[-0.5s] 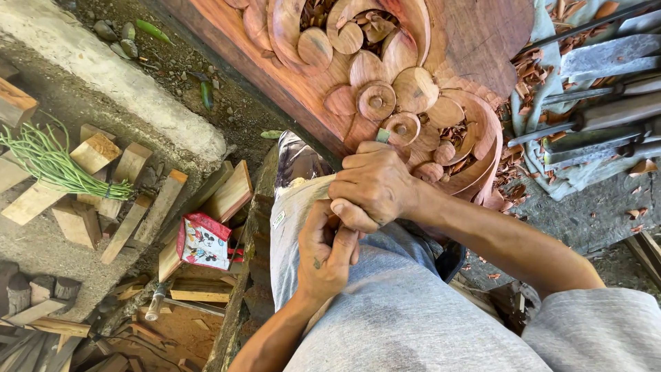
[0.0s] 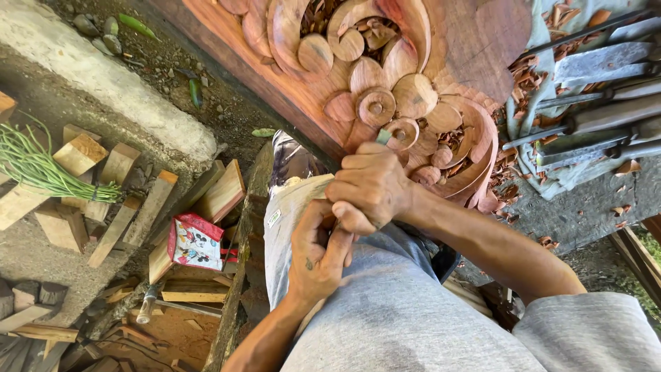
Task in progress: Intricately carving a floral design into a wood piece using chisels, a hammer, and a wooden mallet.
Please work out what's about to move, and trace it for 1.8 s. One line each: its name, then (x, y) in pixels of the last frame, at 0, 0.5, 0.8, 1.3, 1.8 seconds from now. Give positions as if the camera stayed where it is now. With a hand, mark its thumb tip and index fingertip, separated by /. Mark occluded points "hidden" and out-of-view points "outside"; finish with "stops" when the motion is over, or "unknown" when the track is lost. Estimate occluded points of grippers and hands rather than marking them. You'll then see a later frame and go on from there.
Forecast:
wood carving chisel: (362, 177) (373, 187) (350, 183) (357, 164) (371, 157)
left hand: (348, 219)/(349, 217) (342, 228)/(340, 217) (321, 238)/(336, 218) (330, 193)/(341, 177) (342, 185)/(350, 176)
right hand: (336, 203)/(343, 194) (335, 221)/(335, 194) (303, 212)/(323, 195) (329, 151)/(326, 151) (347, 148)/(341, 153)

